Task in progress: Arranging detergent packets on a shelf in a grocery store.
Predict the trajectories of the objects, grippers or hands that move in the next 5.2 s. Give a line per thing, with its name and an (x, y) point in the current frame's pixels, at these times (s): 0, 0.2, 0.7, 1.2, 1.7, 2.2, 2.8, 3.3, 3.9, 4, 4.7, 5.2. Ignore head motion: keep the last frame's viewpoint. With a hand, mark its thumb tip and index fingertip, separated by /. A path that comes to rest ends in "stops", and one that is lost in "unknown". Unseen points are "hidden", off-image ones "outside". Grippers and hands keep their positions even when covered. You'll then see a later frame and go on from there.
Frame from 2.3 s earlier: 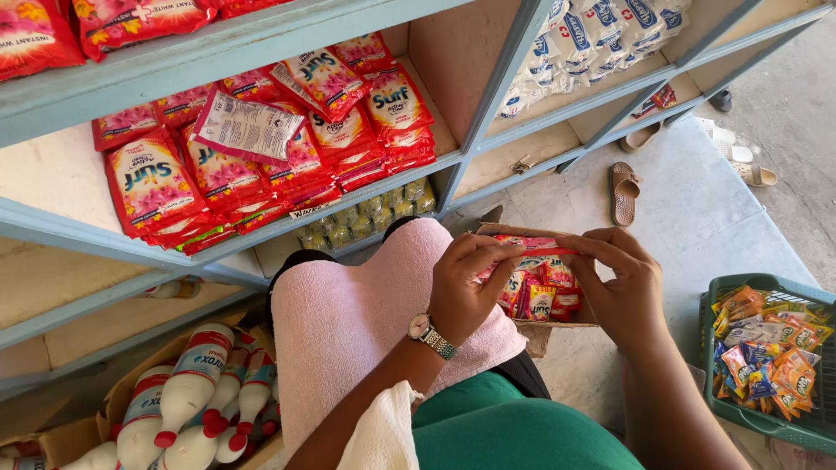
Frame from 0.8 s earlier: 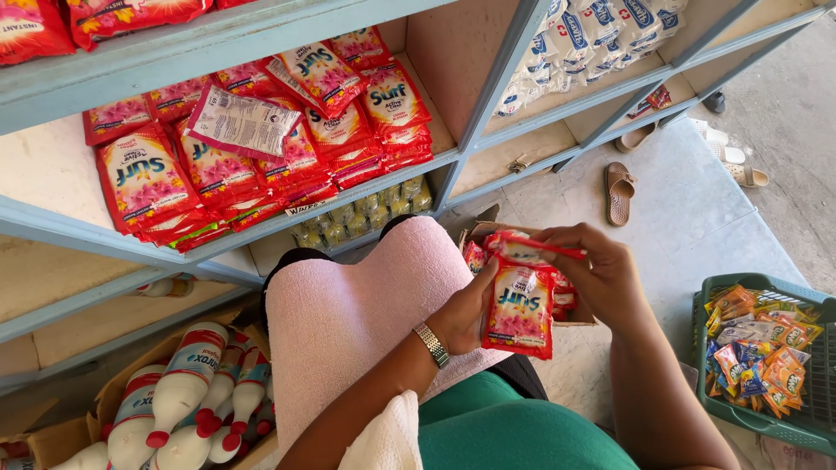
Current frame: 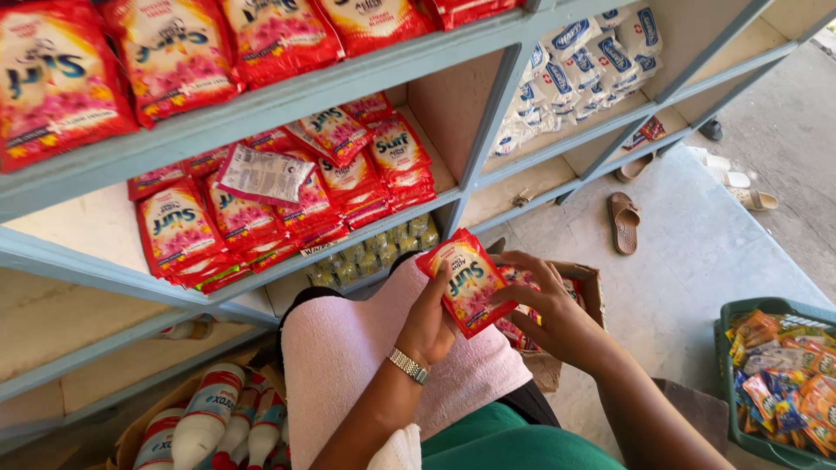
red Surf detergent sachet strip: (468, 282) (472, 279) (514, 290) (516, 313) (489, 296) (486, 306) (436, 331) (434, 330) (444, 209) (442, 166) outside outside
left hand: (440, 264)/(467, 262) (453, 269)/(464, 254) (513, 320)/(507, 272) (505, 313)/(494, 261) (483, 295)/(487, 296) (491, 314)/(476, 299) (423, 329)/(434, 325) (420, 335)/(425, 326) (420, 272)/(422, 218) (417, 240)/(416, 181) (385, 17)/(386, 6) (385, 21)/outside
right hand: (508, 319)/(493, 301) (511, 306)/(509, 259) (526, 303)/(510, 259) (524, 285)/(525, 281) (510, 290)/(498, 288) (509, 308)/(492, 314) (456, 326)/(442, 336) (454, 326)/(438, 326) (483, 251)/(451, 212) (493, 218)/(463, 172) outside (453, 25)/(431, 12)

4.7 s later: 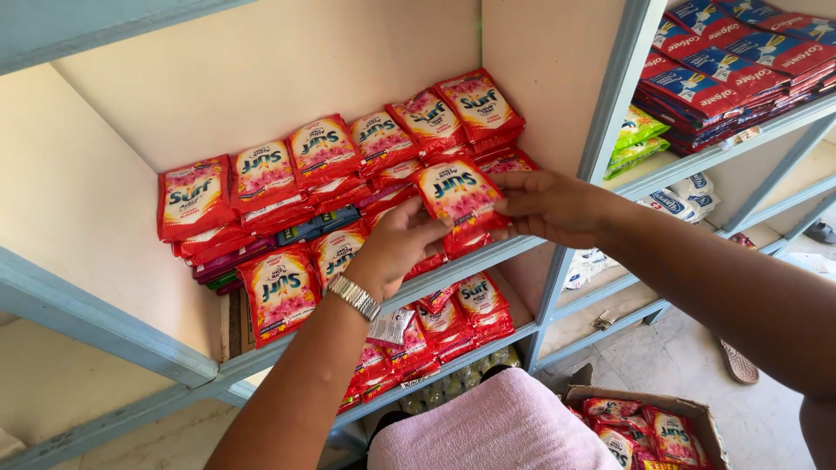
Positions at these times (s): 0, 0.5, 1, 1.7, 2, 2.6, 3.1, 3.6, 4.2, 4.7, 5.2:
red Surf detergent sachet strip: (460, 198) (449, 205) (457, 210) (459, 230) stops
pink Surf sachet strip with yellow FREE band: (661, 466) (661, 466) (661, 466) (661, 466) (661, 466) (661, 466) (661, 466) (634, 363) (609, 365) (590, 333) (578, 292)
left hand: (448, 222)/(447, 210) (447, 220)/(407, 184) (456, 213)/(433, 180) (468, 220)/(444, 179) (504, 302)/(515, 256) (535, 424)/(523, 386) (537, 437)/(526, 395) (545, 436)/(534, 393) (546, 435)/(537, 394) (544, 438)/(534, 397) (540, 405)/(529, 393)
right hand: (499, 201)/(476, 186) (494, 219)/(478, 206) (493, 245)/(477, 221) (498, 270)/(483, 224) (543, 301)/(540, 272) (624, 441)/(623, 425) (617, 426)/(625, 415) (600, 428)/(624, 421) (584, 430)/(607, 437) (588, 415)/(587, 410) (589, 380)/(583, 377)

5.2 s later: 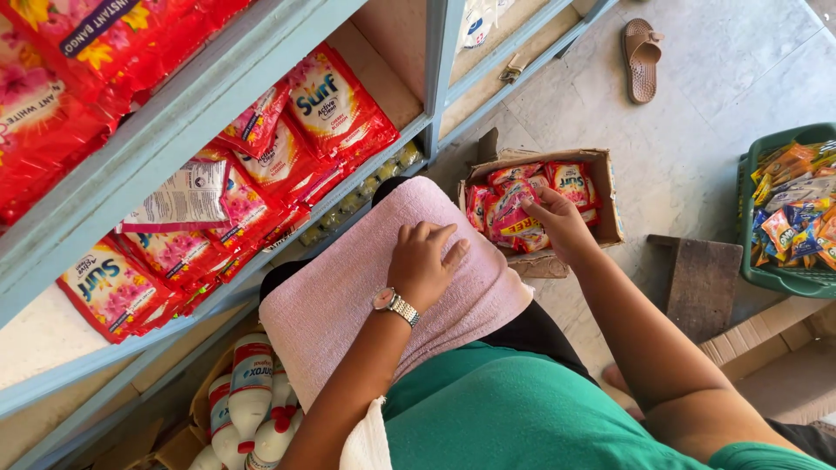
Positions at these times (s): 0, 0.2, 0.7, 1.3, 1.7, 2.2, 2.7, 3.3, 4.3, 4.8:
pink Surf sachet strip with yellow FREE band: (513, 214) (506, 208) (507, 218) (508, 228) (499, 200) (488, 201) (499, 213) (504, 220) (482, 258) (427, 298)
left hand: (467, 248)/(455, 233) (477, 230)/(469, 261) (485, 223)/(489, 212) (501, 238)/(499, 218) (491, 241)/(487, 235) (484, 235)/(464, 190) (483, 232)/(474, 201) (481, 237)/(481, 212) (465, 277)/(465, 266) (433, 348)/(410, 263)
right hand: (525, 200)/(519, 195) (528, 209)/(520, 203) (526, 233)/(522, 214) (518, 233)/(522, 215) (512, 229)/(510, 199) (524, 221)/(527, 210) (523, 229)/(520, 202) (528, 229)/(523, 206) (503, 275)/(504, 240) (444, 281)/(436, 266)

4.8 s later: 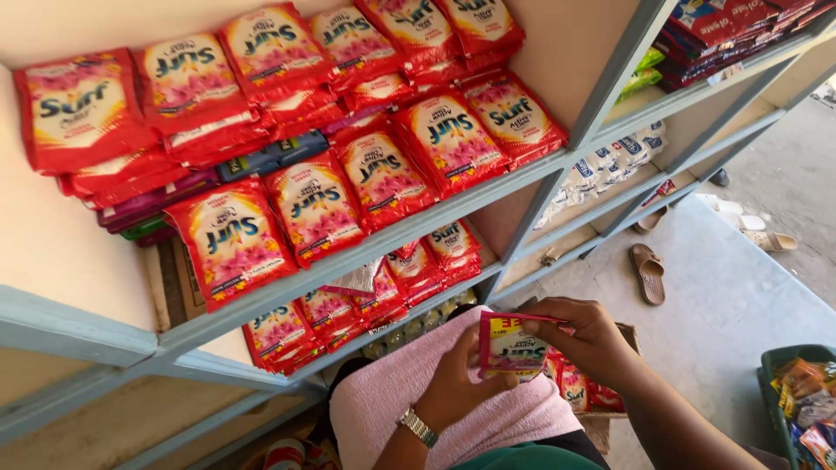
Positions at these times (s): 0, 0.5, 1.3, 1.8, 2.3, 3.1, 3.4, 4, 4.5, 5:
pink Surf sachet strip with yellow FREE band: (512, 343) (503, 343) (481, 348) (461, 338) (501, 348) (467, 361) (466, 366) (463, 326) (426, 245) (401, 225)
left hand: (517, 383)/(495, 321) (494, 380)/(504, 379) (430, 329)/(471, 330) (442, 327)/(449, 324) (501, 356)/(492, 328) (450, 339)/(455, 335) (457, 364)/(449, 349) (447, 345)/(432, 306) (405, 267)/(370, 214) (435, 291)/(378, 233)
right hand: (530, 326)/(520, 320) (525, 293)/(516, 289) (506, 364)/(483, 346) (504, 375)/(482, 365) (506, 374)/(507, 312) (499, 373)/(486, 361) (501, 372)/(485, 364) (511, 355)/(490, 319) (480, 274)/(456, 242) (465, 249)/(450, 207)

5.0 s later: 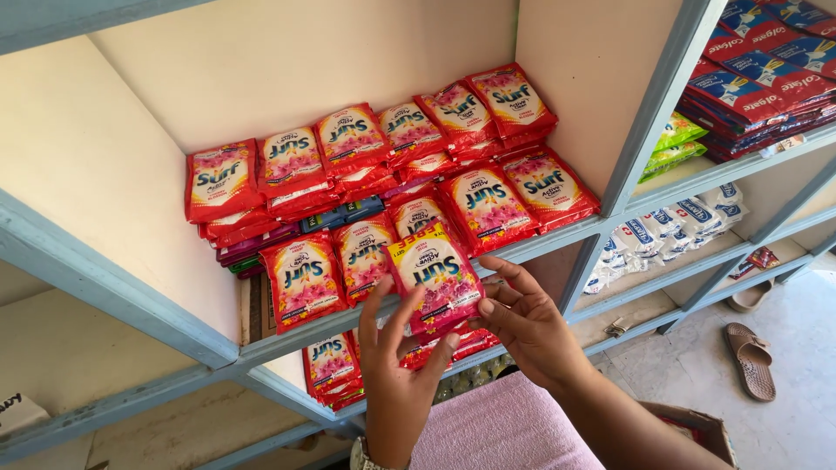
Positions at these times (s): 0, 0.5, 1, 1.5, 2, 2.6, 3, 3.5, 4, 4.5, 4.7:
pink Surf sachet strip with yellow FREE band: (435, 277) (430, 238) (432, 224) (431, 222) (431, 222) (444, 234) stops
red Surf detergent sachet strip: hidden hidden hidden hidden hidden hidden (631, 444) (631, 444) (630, 424) (638, 437) (641, 443)
left hand: (455, 333)/(412, 282) (433, 288)/(422, 259) (428, 265)/(424, 239) (427, 266)/(429, 249) (430, 267)/(431, 249) (423, 270)/(399, 249) (410, 270)/(393, 255) (416, 273)/(403, 254) (420, 269)/(404, 251) (430, 262)/(412, 246) (429, 261)/(411, 244)
right hand: (489, 301)/(480, 265) (491, 287)/(476, 260) (474, 300)/(470, 251) (465, 308)/(473, 247) (462, 313)/(474, 250) (583, 413)/(585, 387) outside/(609, 468) (609, 469)/(598, 453) (609, 451)/(610, 424) (603, 448)/(608, 446) (598, 450)/(603, 453)

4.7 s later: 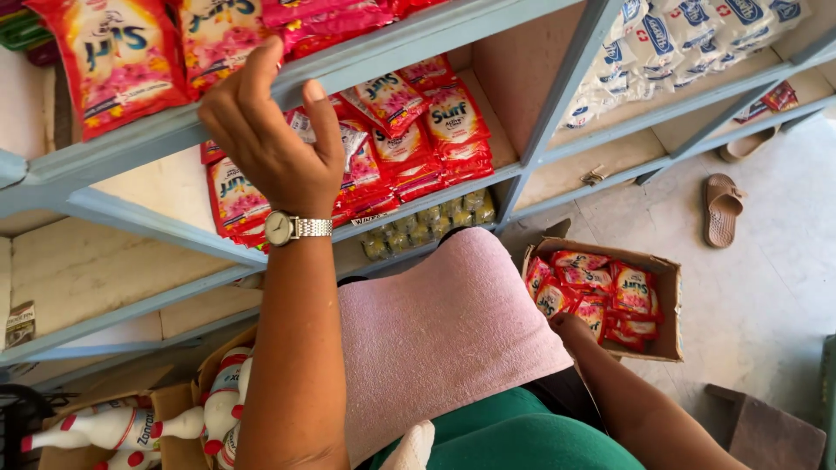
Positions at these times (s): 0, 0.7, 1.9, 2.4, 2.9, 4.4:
red Surf detergent sachet strip: (589, 319) (588, 318) (584, 318) (568, 283) (591, 243) (442, 328)
left hand: (308, 82)/(268, 45) (298, 78)/(259, 41) (321, 121)/(299, 96) (426, 308)/(432, 298) (431, 316)/(438, 310) (417, 321)/(416, 304)
right hand: (546, 323)/(551, 325) (542, 307)/(580, 300) (534, 297)/(536, 287) (576, 288)/(572, 274) (618, 237)/(620, 221) (486, 308)/(479, 280)

